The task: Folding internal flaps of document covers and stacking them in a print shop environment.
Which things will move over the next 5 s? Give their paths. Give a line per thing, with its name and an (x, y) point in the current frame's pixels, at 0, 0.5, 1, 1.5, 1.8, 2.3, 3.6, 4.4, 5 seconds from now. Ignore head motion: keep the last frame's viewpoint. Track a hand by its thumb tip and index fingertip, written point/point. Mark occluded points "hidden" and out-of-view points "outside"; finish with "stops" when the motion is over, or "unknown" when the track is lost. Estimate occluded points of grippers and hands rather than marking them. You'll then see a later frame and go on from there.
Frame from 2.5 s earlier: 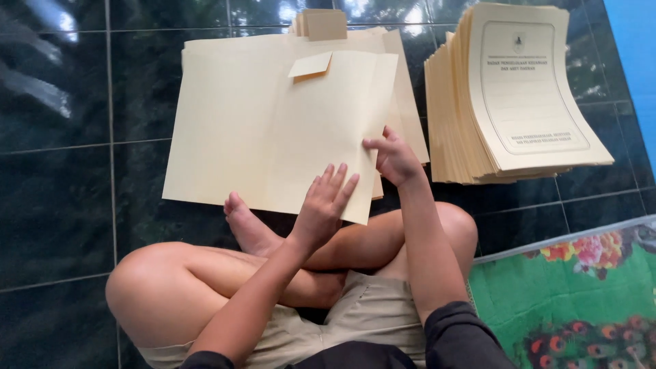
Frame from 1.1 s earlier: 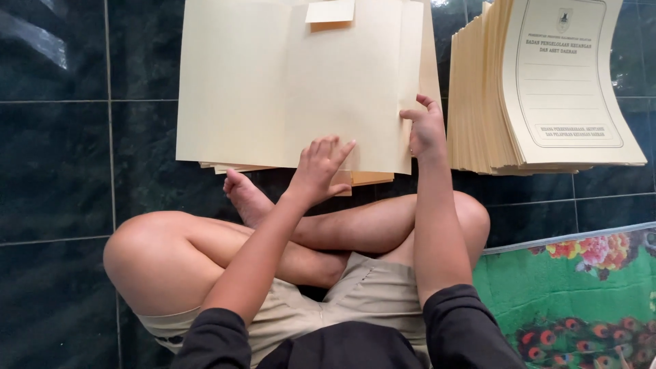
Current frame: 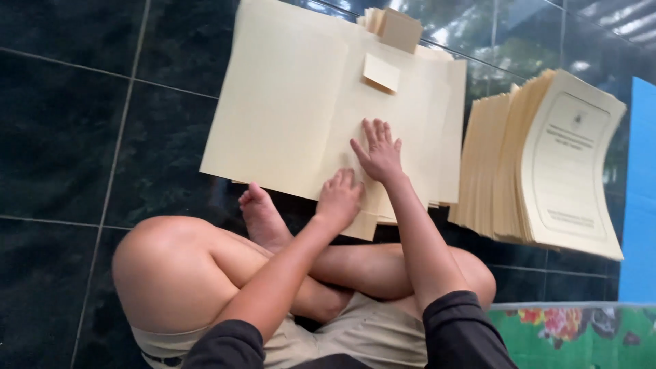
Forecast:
cream printed document folder: (333, 113) (323, 107) (333, 111) (335, 122) (342, 127) (338, 128) (262, 86) stops
cream printed document folder: (570, 164) (570, 164) (570, 164) (570, 164) (570, 164) (570, 164) (553, 169) (477, 111) (390, 98)
left hand: (357, 202)/(359, 187) (350, 201)/(356, 188) (355, 201)/(356, 192) (353, 208)/(356, 189) (360, 213)/(362, 191) (354, 244)/(363, 195) (536, 215)/(515, 216) (444, 164)/(445, 147) (327, 177)/(329, 149)
right hand: (350, 141)/(365, 121) (342, 100)/(362, 81) (351, 75)/(374, 60) (359, 91)/(382, 78) (376, 138)/(393, 126) (414, 186)/(434, 178) (618, 239)/(622, 244) (566, 201)/(571, 202) (480, 163)/(454, 154)

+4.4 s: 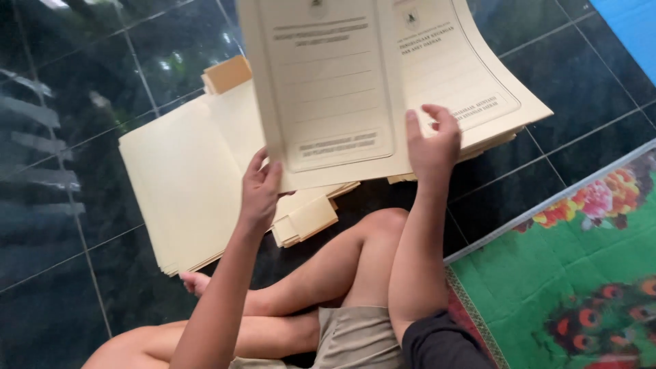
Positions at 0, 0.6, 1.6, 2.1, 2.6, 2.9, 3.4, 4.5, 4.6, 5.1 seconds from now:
cream printed document folder: (328, 82) (248, 130) (238, 145) (243, 150) (229, 167) (222, 179) (222, 177) (221, 189) (225, 195) (239, 207)
left hand: (276, 164)/(275, 147) (194, 239)/(184, 217) (210, 242)/(159, 219) (155, 237)/(158, 232) (192, 239)/(180, 229) (284, 259)/(269, 221) (270, 246)/(259, 218) (254, 271)/(258, 237) (252, 281)/(262, 250) (252, 302)/(264, 276)
right hand: (410, 113)/(423, 108) (295, 144)/(276, 150) (247, 183)/(247, 163) (278, 172)/(273, 158) (271, 166)/(292, 146) (284, 155)/(282, 155) (287, 154)/(292, 150) (289, 179)/(286, 161) (293, 176)/(292, 160) (302, 148)/(296, 143)

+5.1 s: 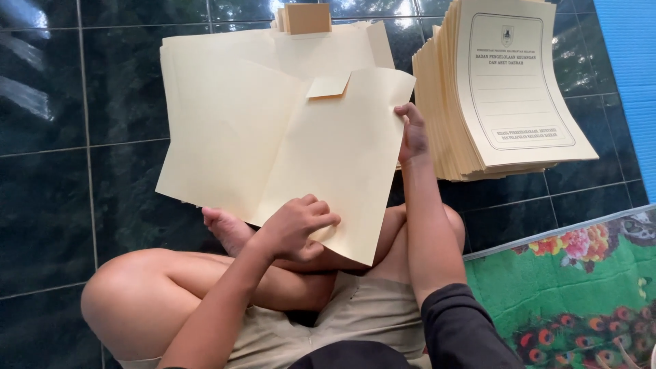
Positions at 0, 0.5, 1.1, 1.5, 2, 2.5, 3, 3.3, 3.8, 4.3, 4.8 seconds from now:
cream printed document folder: (285, 152) (291, 146) (265, 104) (272, 107) (274, 108) (271, 112) (263, 112) (259, 108) stops
left hand: (316, 244)/(333, 222) (327, 236)/(337, 216) (315, 184)/(316, 161) (316, 177)/(314, 147) (337, 203)/(322, 155) (329, 202)/(323, 169) (301, 179)/(291, 153) (285, 180)/(278, 150) (286, 175)/(279, 148) (279, 180)/(277, 151) (284, 176)/(279, 148)
right hand: (399, 110)/(389, 104) (411, 103)/(397, 99) (361, 141)/(355, 133) (368, 140)/(359, 132) (378, 146)/(378, 135) (333, 149)/(342, 120) (282, 116)/(296, 93) (265, 95)/(279, 66) (264, 77)/(276, 49) (245, 65)/(268, 38) (243, 65)/(287, 33)

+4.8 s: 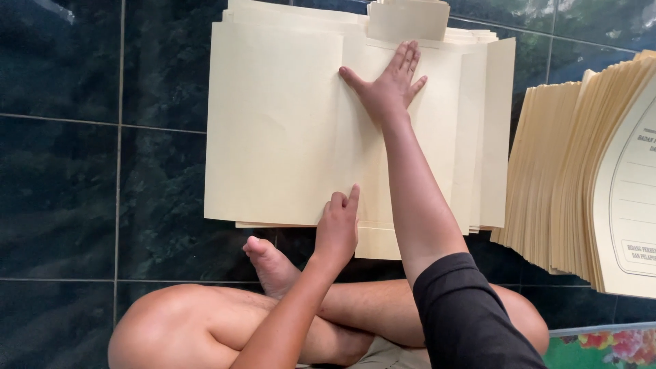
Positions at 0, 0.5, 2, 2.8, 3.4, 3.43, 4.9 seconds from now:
cream printed document folder: (342, 128) (342, 127) (324, 109) stops
cream printed document folder: (632, 190) (632, 190) (632, 190) (636, 182) (594, 153) (583, 147) (401, 150)
left hand: (350, 221)/(354, 188) (351, 220)/(355, 188) (399, 266)/(393, 234) (644, 279)/(608, 277) (590, 242)/(579, 233) (571, 242)/(560, 232) (428, 319)/(409, 278)
right hand: (340, 72)/(407, 44) (348, 78)/(366, 46) (548, 238)/(551, 223) outside outside outside (435, 277)/(465, 228)

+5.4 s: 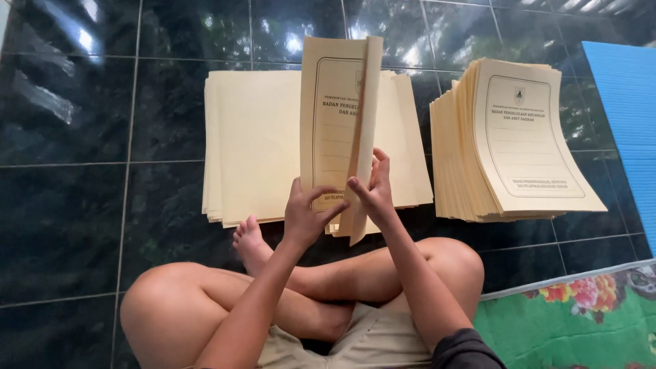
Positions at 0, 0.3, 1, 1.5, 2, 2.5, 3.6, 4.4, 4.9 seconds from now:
cream printed document folder: (343, 135) (341, 138) (323, 143) (304, 158) (308, 162) (302, 154) (311, 191) (292, 157) (296, 155)
left hand: (348, 206)/(336, 193) (329, 194)/(329, 192) (242, 178)/(250, 159) (318, 205)/(301, 176) (350, 235)/(367, 204) (351, 213)/(347, 185) (346, 254)/(373, 264) (348, 228)/(346, 190) (342, 215)/(346, 191)
right hand: (349, 180)/(372, 149) (371, 167)/(369, 157) (384, 164)/(419, 152) (399, 159)/(391, 160) (397, 163)/(393, 163) (372, 208)/(372, 184) (418, 147)/(407, 148) (386, 181)/(391, 165) (383, 181)/(382, 166)

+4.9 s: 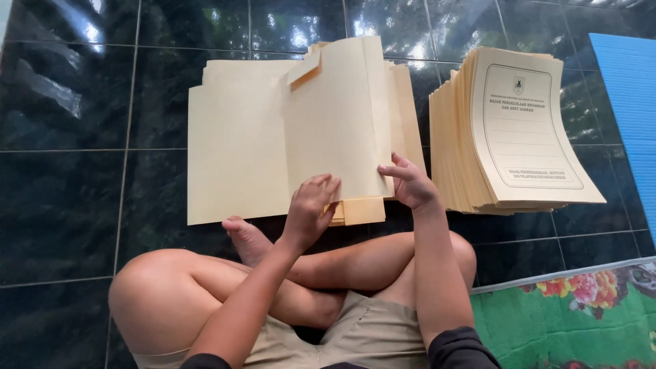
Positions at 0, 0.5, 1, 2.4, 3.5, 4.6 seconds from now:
left hand: (335, 203)/(339, 178) (338, 216)/(333, 192) (324, 207)/(324, 190) (309, 185)/(306, 159) (308, 186)/(306, 162) (315, 210)/(309, 187)
right hand: (377, 169)/(377, 153) (391, 181)/(405, 158) (340, 202)/(351, 184) (285, 94)/(299, 79) (326, 125)/(341, 113) (403, 159)/(410, 147)

